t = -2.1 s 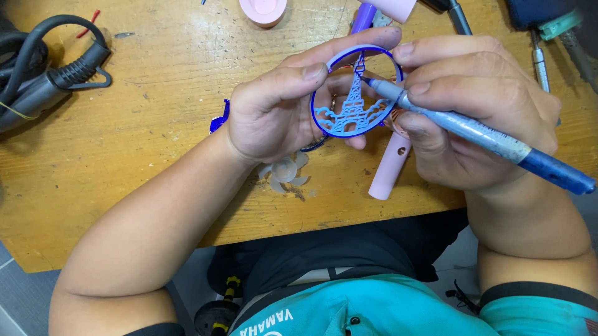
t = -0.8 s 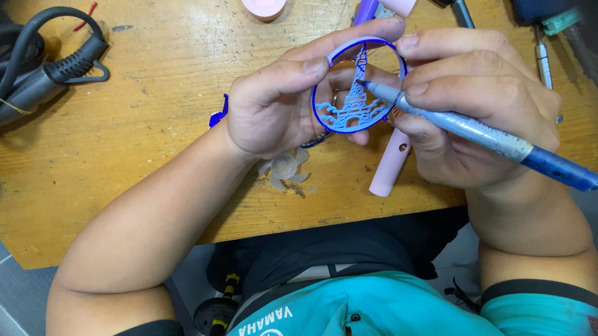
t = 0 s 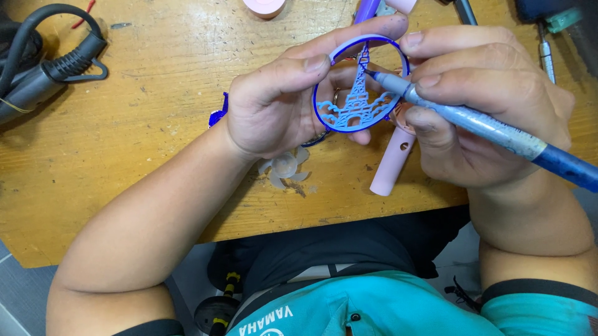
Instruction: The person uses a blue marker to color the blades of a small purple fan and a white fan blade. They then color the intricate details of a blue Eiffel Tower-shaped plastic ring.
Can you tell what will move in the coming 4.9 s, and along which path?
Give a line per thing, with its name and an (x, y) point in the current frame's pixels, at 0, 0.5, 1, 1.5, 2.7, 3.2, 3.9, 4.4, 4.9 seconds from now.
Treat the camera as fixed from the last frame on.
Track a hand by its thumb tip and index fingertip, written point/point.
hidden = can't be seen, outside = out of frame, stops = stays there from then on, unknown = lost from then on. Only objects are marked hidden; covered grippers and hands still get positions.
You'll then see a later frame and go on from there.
right hand: (414, 109)/(428, 88) (408, 113)/(427, 93) (409, 110)/(423, 93) (407, 111)/(421, 96) (416, 113)/(431, 93) (426, 115)/(435, 87) (423, 110)/(431, 85) stops

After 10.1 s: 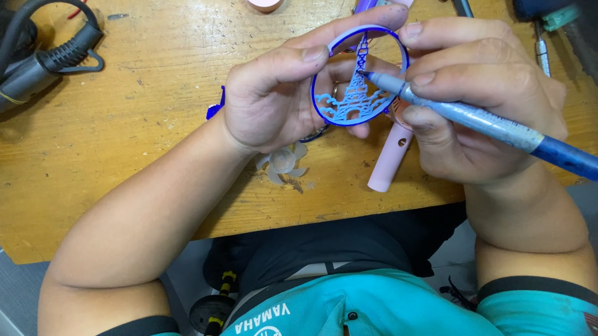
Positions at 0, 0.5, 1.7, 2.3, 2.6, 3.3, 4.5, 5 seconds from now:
right hand: (407, 101)/(428, 84) (406, 100)/(424, 86) (407, 102)/(428, 85) (402, 104)/(417, 90) (402, 100)/(418, 92) (414, 107)/(430, 85) (419, 104)/(430, 78) (421, 107)/(433, 80)

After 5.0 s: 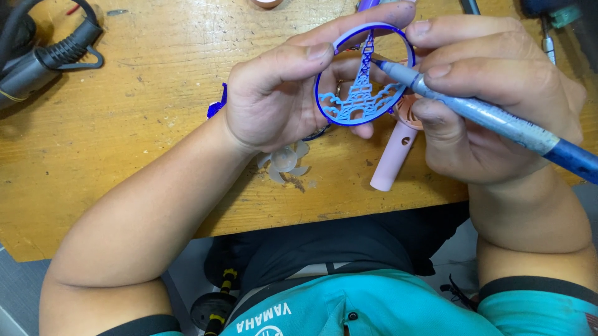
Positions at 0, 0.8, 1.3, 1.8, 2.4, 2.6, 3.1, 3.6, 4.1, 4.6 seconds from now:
blue marker: (497, 119) (497, 119) (498, 123) (501, 122) (499, 124) (497, 124) (498, 124) (509, 116) (495, 120) (494, 122)
right hand: (427, 106)/(439, 78) (422, 104)/(432, 77) (422, 104)/(439, 84) (424, 107)/(441, 81) (420, 105)/(438, 84) (416, 104)/(434, 87) (411, 99)/(432, 93) (435, 105)/(441, 74) (424, 106)/(439, 77) (420, 106)/(438, 78)

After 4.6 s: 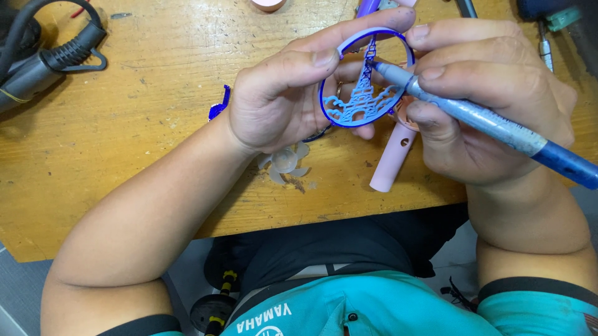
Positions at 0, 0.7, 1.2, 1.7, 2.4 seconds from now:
right hand: (417, 106)/(435, 79) (414, 108)/(431, 82) (405, 106)/(419, 87) (410, 109)/(420, 85) (405, 105)/(418, 88)

